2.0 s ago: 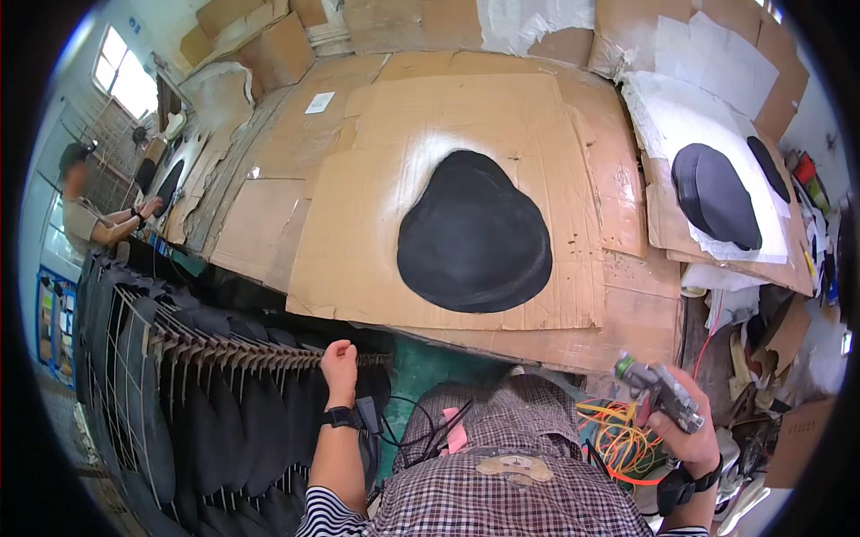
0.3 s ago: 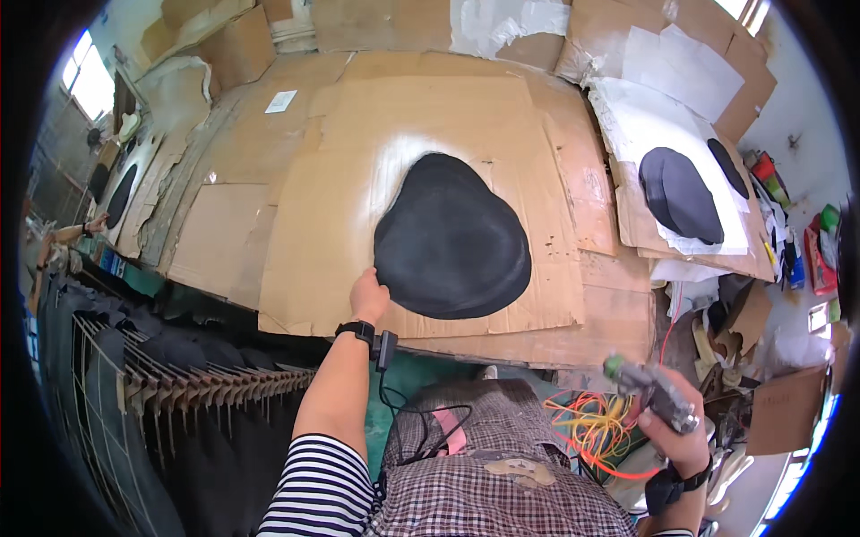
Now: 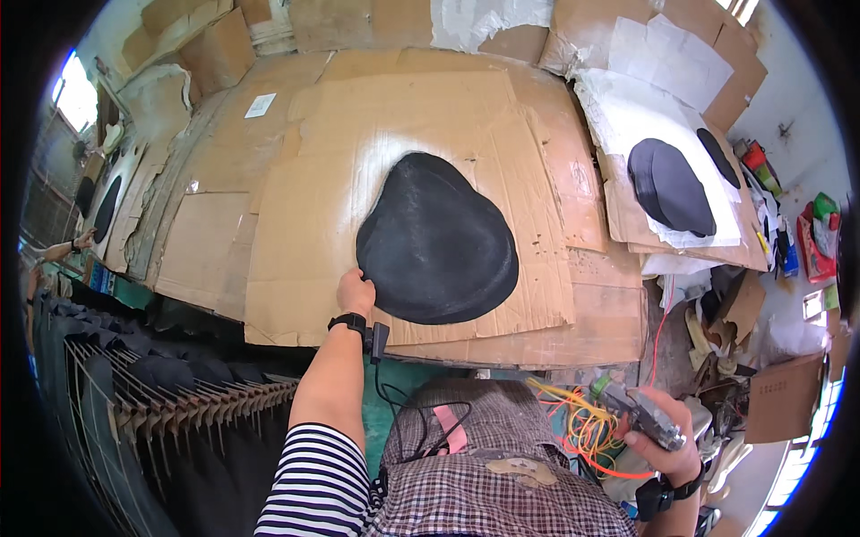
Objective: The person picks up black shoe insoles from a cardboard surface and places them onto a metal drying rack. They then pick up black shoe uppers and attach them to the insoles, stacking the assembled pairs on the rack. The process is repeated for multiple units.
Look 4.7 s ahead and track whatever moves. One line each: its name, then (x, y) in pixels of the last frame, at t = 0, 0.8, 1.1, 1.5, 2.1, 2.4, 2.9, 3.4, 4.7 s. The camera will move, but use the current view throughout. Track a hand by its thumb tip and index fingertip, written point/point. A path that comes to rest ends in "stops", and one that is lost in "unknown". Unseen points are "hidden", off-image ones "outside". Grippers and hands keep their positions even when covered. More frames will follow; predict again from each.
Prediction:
metal spray gun: (640, 413) (660, 417) (666, 398) (666, 364) (560, 287) (511, 284) (465, 300) (452, 315) (393, 375)
black rounded fabric piece: (437, 243) (437, 243) (437, 244) (435, 237) (380, 240) (157, 279) (102, 451) (89, 367) (89, 367)
left hand: (365, 281)/(360, 274) (372, 277)/(365, 275) (382, 295)/(379, 290) (397, 279)/(390, 270) (294, 165)/(278, 127) unknown
right hand: (627, 438)/(632, 392) (647, 447)/(656, 402) (646, 428)/(655, 383) (650, 392)/(653, 357) (561, 307)/(549, 296) (515, 298)/(499, 284) (478, 326)/(446, 288) (464, 342)/(431, 306) (408, 395)/(390, 381)

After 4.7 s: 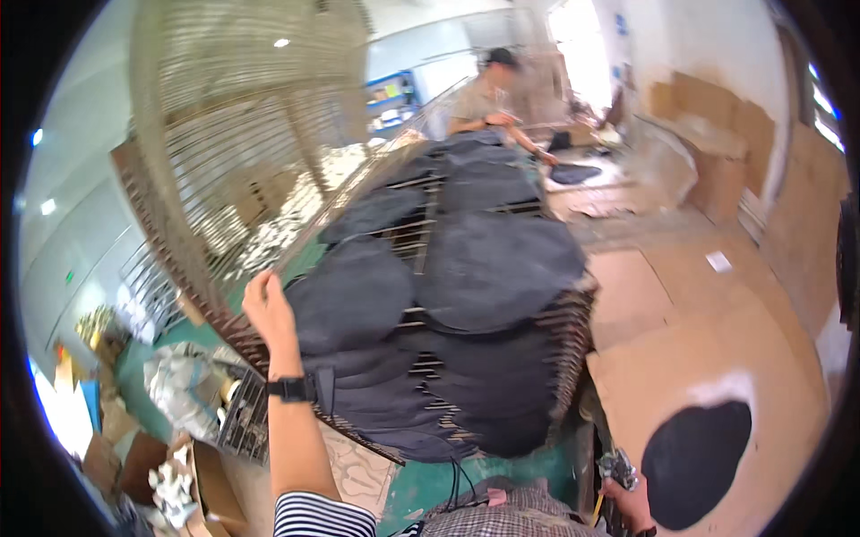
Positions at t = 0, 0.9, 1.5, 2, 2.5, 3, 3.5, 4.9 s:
metal spray gun: (618, 469) hidden hidden outside hidden hidden hidden hidden
left hand: (273, 280)/(269, 273) (672, 389)/(669, 388) (632, 407)/(628, 405) (613, 429)/(610, 426) (607, 432)/(604, 431) (629, 438)/(630, 437) (644, 443)/(646, 435) (663, 446)/(666, 434)

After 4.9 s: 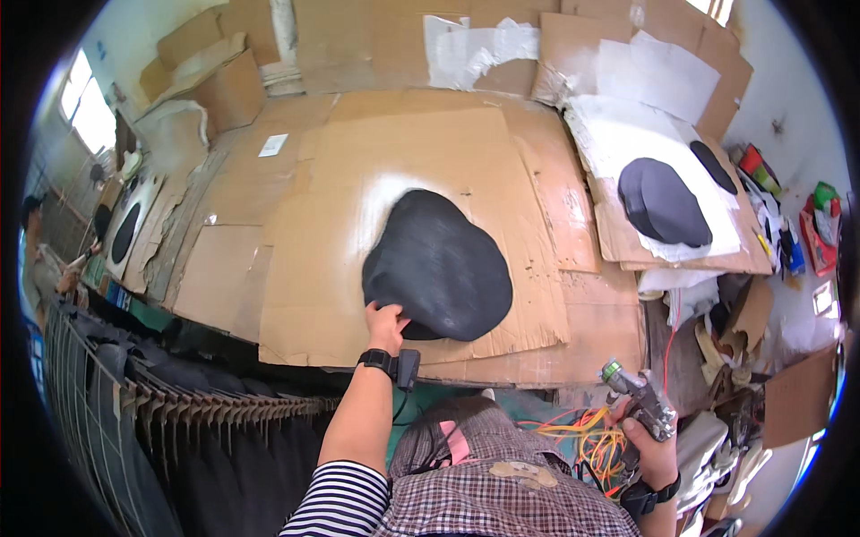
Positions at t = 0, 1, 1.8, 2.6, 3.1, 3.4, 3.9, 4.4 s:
metal spray gun: (642, 399) (420, 364) (587, 347) (612, 440) (649, 415) (609, 410) (646, 355) (634, 388)
right hand: (624, 421)/(631, 391) (428, 384)/(409, 369) (580, 376)/(574, 340) (598, 465)/(600, 422) (632, 435)/(641, 393) (594, 436)/(597, 392) (629, 384)/(632, 345) (627, 419)/(620, 381)

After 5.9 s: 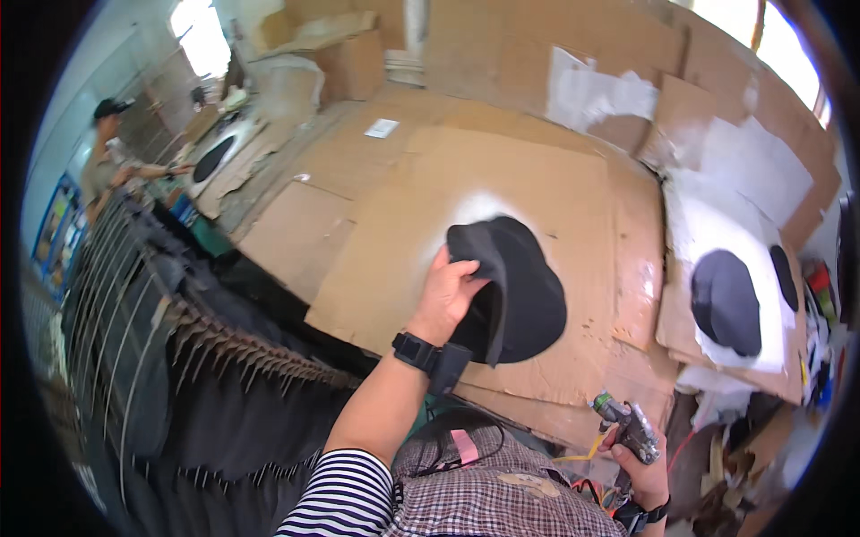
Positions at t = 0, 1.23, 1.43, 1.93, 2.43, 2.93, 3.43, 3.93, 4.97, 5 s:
metal spray gun: (629, 426) (522, 391) (523, 396) (604, 404) (648, 455) (599, 462) (599, 495) (646, 429) (657, 422) (662, 419)
black rounded fabric piece: (484, 279) (117, 371) (163, 273) stops
left hand: (476, 264)/(473, 237) (121, 443)/(101, 447) (122, 444)/(105, 437) (224, 399)/(235, 392) (354, 321)/(365, 321) (375, 328)/(375, 319) (383, 330)/(384, 324) (402, 337)/(403, 335) (437, 307)/(435, 306) (437, 307)/(434, 306)
right hand: (615, 448)/(622, 418) (525, 410)/(512, 395) (522, 418)/(509, 400) (595, 425)/(593, 402) (628, 473)/(639, 445) (575, 481)/(594, 448) (572, 511)/(600, 475) (622, 444)/(640, 416) (637, 447)/(652, 413) (643, 438)/(659, 406)

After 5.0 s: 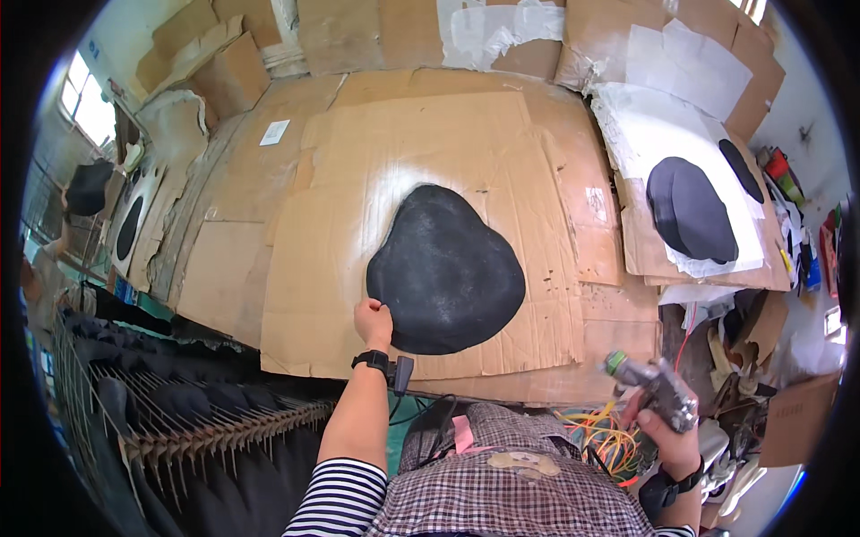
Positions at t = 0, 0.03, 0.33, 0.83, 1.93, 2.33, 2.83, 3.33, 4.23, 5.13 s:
metal spray gun: (656, 385) (661, 382) (653, 399) (666, 380) (639, 454) (652, 414) (648, 427) (632, 443) (625, 482) (515, 314)
black rounded fabric piece: (445, 273) (445, 273) (445, 271) (445, 272) (276, 337) (279, 333) (279, 327) (293, 322) (305, 312) hidden
left hand: (383, 307)/(380, 307) (383, 307)/(379, 307) (385, 308)/(377, 304) (401, 308)/(398, 296) (225, 335)/(220, 323) (228, 340)/(221, 329) (236, 331)/(229, 322) (242, 328)/(236, 319) (252, 326)/(247, 311) unknown
right hand: (640, 420)/(648, 374) (645, 410)/(654, 365) (637, 428)/(642, 386) (651, 405)/(657, 369) (623, 485)/(629, 437) (630, 439)/(649, 388) (626, 460)/(645, 402) (608, 476)/(623, 421) (609, 507)/(624, 461) (526, 335)/(516, 336)

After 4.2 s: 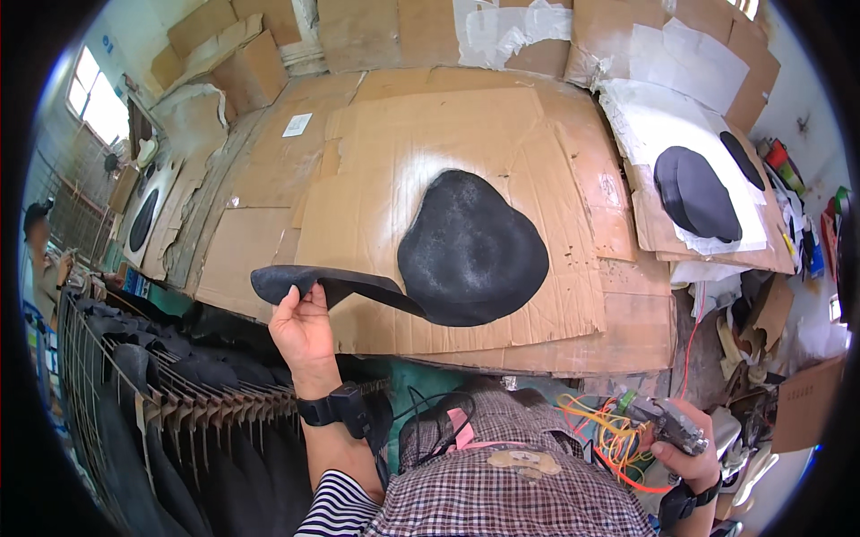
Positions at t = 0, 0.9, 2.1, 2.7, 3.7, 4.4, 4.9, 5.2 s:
metal spray gun: (664, 422) (547, 272) (404, 346) (623, 320) (562, 308) (506, 300) (514, 310) (583, 312)
black rounded fabric piece: (336, 286) (60, 176) (147, 515) stops
black rounded fabric piece: (472, 251) (472, 251) (472, 251) (472, 251) (255, 47) hidden (78, 411) hidden
right hand: (653, 447)/(659, 402) (558, 290)/(547, 294) (411, 370)/(390, 344) (618, 342)/(611, 319) (565, 327)/(553, 314) (514, 321)/(504, 302) (522, 330)/(514, 319) (579, 336)/(572, 310)

